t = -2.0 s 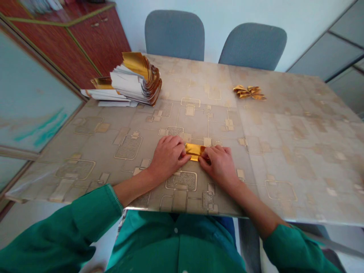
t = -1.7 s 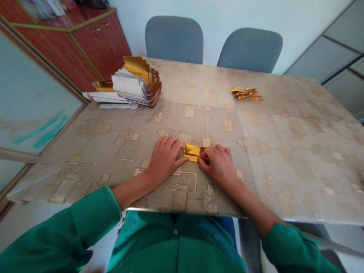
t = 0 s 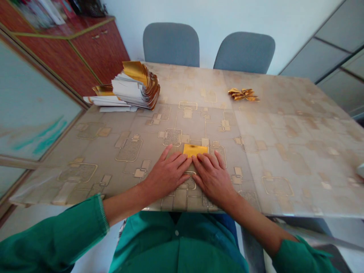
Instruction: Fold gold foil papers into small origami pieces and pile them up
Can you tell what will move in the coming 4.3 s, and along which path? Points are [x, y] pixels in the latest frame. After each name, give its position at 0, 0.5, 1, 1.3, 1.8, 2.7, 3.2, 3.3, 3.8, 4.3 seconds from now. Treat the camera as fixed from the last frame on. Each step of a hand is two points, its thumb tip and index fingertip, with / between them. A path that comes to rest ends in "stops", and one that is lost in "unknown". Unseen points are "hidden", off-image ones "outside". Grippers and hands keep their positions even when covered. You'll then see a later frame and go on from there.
small gold foil paper with white back: [196, 152] [196, 153] [196, 153] [196, 153] [196, 155] [195, 159] [194, 157] [195, 157] [194, 162] [197, 163]
left hand: [188, 174]/[191, 161] [188, 175]/[191, 161] [188, 177]/[191, 162] [187, 167]/[190, 163] [191, 160]/[193, 156] [189, 177]/[192, 168] [187, 180]/[190, 168] [187, 181]/[190, 168] [178, 169]/[182, 168] [192, 183]/[195, 168]
right hand: [192, 174]/[193, 157] [204, 177]/[202, 159] [206, 177]/[204, 160] [209, 166]/[205, 160] [201, 148]/[202, 151] [200, 156]/[204, 160] [196, 162]/[197, 163] [198, 162]/[197, 164] [200, 171]/[195, 166] [209, 177]/[201, 166]

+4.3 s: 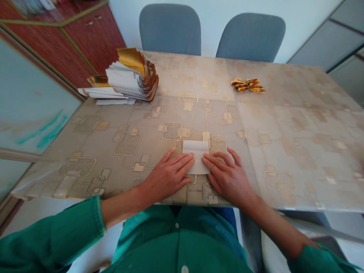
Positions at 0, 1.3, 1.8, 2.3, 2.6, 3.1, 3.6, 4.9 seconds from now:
small gold foil paper with white back: [197, 157] [197, 158] [195, 156] [195, 160] [194, 161] [196, 161] [196, 156] [197, 149]
left hand: [192, 177]/[195, 162] [190, 180]/[197, 165] [191, 182]/[197, 163] [188, 179]/[190, 167] [187, 172]/[193, 155] [188, 179]/[193, 158] [194, 179]/[193, 155] [195, 158]/[197, 163]
right hand: [209, 172]/[201, 161] [194, 145]/[194, 135] [196, 147]/[195, 147] [196, 158]/[193, 154] [197, 159]/[193, 154] [204, 166]/[201, 155] [203, 161]/[197, 154] [210, 153]/[198, 157]

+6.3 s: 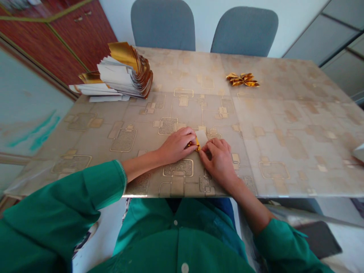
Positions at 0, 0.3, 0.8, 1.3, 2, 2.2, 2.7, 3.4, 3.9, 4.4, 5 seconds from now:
left hand: [197, 147]/[194, 148] [196, 146]/[193, 148] [197, 146]/[193, 147] [197, 145]/[192, 147] [192, 149]/[195, 150] [193, 154]/[196, 152] [193, 145]/[190, 147] [184, 159]/[192, 154] [184, 167]/[195, 153] [184, 167]/[193, 156] [184, 166]/[193, 156]
right hand: [202, 151]/[204, 155] [201, 148]/[204, 155] [200, 149]/[204, 154] [201, 150]/[201, 150] [200, 149]/[200, 149] [200, 149]/[200, 149] [205, 154]/[200, 149] [199, 149]/[199, 152] [199, 149]/[201, 151] [197, 148]/[200, 149] [204, 156]/[195, 153]

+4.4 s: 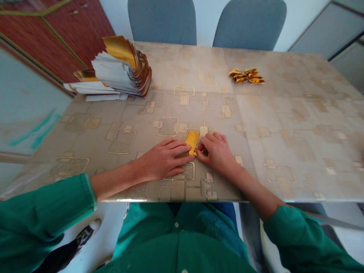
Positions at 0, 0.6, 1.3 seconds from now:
left hand: [185, 170]/[194, 158] [185, 168]/[195, 158] [178, 159]/[185, 160]
right hand: [199, 149]/[201, 151] [206, 158]/[196, 155] [204, 154]/[193, 153]

